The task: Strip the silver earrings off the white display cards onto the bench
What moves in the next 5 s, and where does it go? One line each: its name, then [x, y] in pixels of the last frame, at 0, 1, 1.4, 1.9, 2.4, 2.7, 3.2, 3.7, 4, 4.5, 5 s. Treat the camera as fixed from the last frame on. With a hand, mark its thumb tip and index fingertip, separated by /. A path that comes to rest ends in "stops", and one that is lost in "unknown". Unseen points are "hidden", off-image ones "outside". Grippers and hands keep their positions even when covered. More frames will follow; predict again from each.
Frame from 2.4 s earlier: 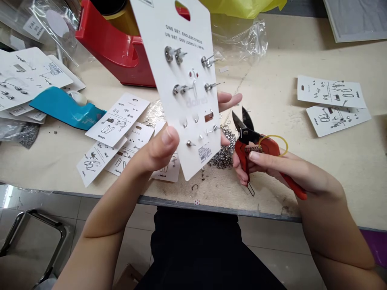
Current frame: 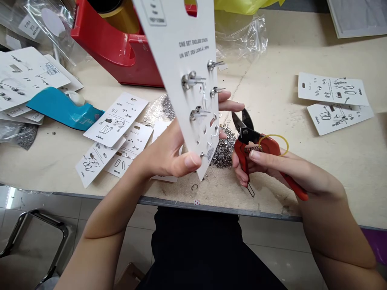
red-handled cutting pliers: [251, 140] [249, 141] [249, 141] [249, 140] [250, 140] [249, 140] [246, 142] [244, 143] [241, 147] [241, 147] [251, 152]
white earring display card: [190, 81] [178, 78] [196, 82] [208, 82] [196, 85] [206, 81] [202, 84] [217, 81] [203, 81] [164, 65] [172, 74]
right hand: [243, 153]/[236, 165] [242, 155]/[238, 168] [242, 153]/[238, 168] [244, 152]/[235, 167] [246, 150]/[230, 166] [246, 150]/[227, 165] [243, 152]/[223, 167] [240, 153]/[224, 166] [235, 156]/[225, 171] [237, 160]/[227, 172] [241, 164]/[251, 161]

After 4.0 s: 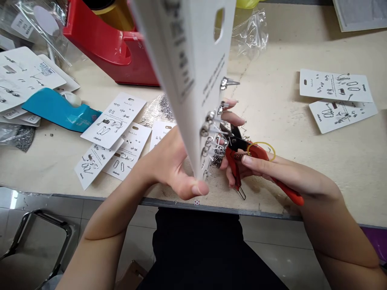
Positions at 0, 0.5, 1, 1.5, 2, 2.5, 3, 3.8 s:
red-handled cutting pliers: [241, 147] [241, 147] [251, 152] [246, 158] [243, 157] stops
white earring display card: [200, 81] hidden [165, 73] [170, 83] [180, 81] [193, 78] stops
left hand: [182, 229]/[248, 105] [169, 173]/[220, 75] [212, 195]/[236, 84] [213, 215]/[234, 95] [215, 205]/[232, 92] [223, 194]/[228, 91] [219, 201]/[231, 91] [220, 198]/[229, 89]
right hand: [235, 157]/[224, 171] [237, 161]/[227, 173] [241, 164]/[252, 161] [238, 164]/[242, 162] [228, 168]/[241, 173] [229, 163]/[251, 173] [224, 167]/[246, 175] [222, 167]/[242, 173]

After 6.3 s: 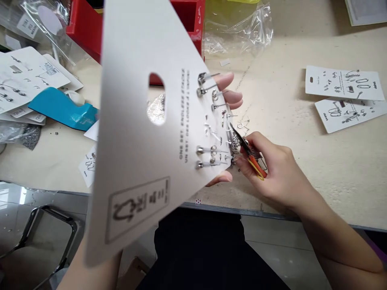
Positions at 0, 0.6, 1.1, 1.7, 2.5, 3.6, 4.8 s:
red-handled cutting pliers: [250, 155] [249, 153] [253, 147] [246, 153] [245, 149] [282, 111] [282, 111]
white earring display card: hidden [163, 107] [176, 72] [202, 83] [202, 80] [182, 100] [150, 100]
white earring display card: [343, 83] [343, 83] [343, 83] [343, 83] [343, 83] [343, 83] [197, 104]
right hand: [235, 159]/[245, 157] [227, 171]/[243, 168] [232, 165]/[247, 166] [228, 167]/[245, 170] [229, 161]/[250, 170] [317, 92]/[344, 60] [255, 131]/[246, 112]

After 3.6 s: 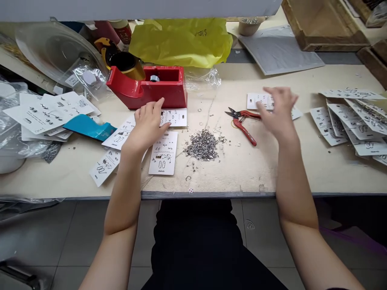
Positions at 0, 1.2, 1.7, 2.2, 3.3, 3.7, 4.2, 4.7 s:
red-handled cutting pliers: [241, 120] [241, 120] [241, 120] [249, 110] [214, 141] [212, 137] stops
white earring display card: [174, 118] [153, 116] stops
white earring display card: [261, 101] [185, 115] [179, 112] [171, 109] [165, 124] [166, 130] [178, 140] [184, 134]
left hand: [168, 122]/[161, 99] [169, 124]/[197, 99] [157, 99]/[193, 94] [147, 99]/[178, 84] [189, 133]/[182, 87] [195, 136]/[183, 87] [201, 144]/[188, 91] [199, 145]/[191, 92]
right hand: [254, 107]/[262, 90] [214, 124]/[211, 117] [241, 130]/[250, 114] [243, 122]/[245, 121] [215, 148]/[213, 145] [210, 146]/[218, 151] [209, 142]/[216, 153] [209, 145]/[219, 152]

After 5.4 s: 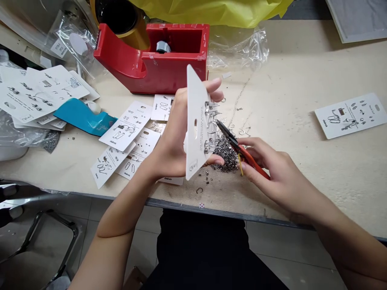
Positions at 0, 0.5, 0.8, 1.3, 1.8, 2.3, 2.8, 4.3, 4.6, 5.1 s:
red-handled cutting pliers: [240, 150] [247, 142] [242, 152] [237, 152] [237, 151] [235, 154] [232, 153] [287, 109] outside outside
white earring display card: [198, 125] [194, 115] [192, 118] [189, 126] [193, 130] [204, 125] [208, 117] [161, 111] [154, 112] [154, 112]
white earring display card: [351, 116] [351, 116] [351, 116] [351, 116] [351, 116] [351, 116] [351, 116] [351, 116] [351, 116] [369, 114]
right hand: [235, 163]/[234, 154] [243, 153]/[234, 158] [246, 165]/[242, 178] [240, 162]/[246, 183] [236, 162]/[239, 175] [233, 162]/[235, 176] [229, 156]/[232, 173] [281, 119]/[291, 110] outside outside

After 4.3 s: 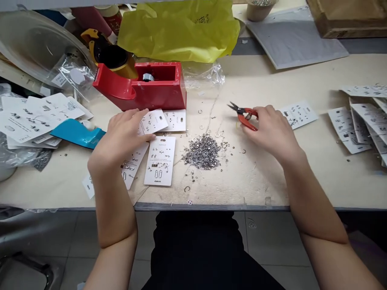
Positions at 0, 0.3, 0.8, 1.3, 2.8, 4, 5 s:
red-handled cutting pliers: [246, 115] [377, 63] outside outside [223, 152] [221, 163] [213, 153]
white earring display card: [299, 115] [299, 115] [304, 115] [236, 108] [190, 103] [204, 120] [199, 119]
left hand: [156, 132]/[152, 109] [227, 128]/[229, 121] [289, 125]/[302, 102] [229, 108]/[238, 103] [179, 129]/[199, 116] [184, 130]/[209, 139] [189, 120]/[208, 119]
right hand: [243, 123]/[250, 116] [368, 63]/[346, 76] outside outside [225, 166]/[229, 171] [223, 176]/[214, 179] [211, 159]/[216, 173]

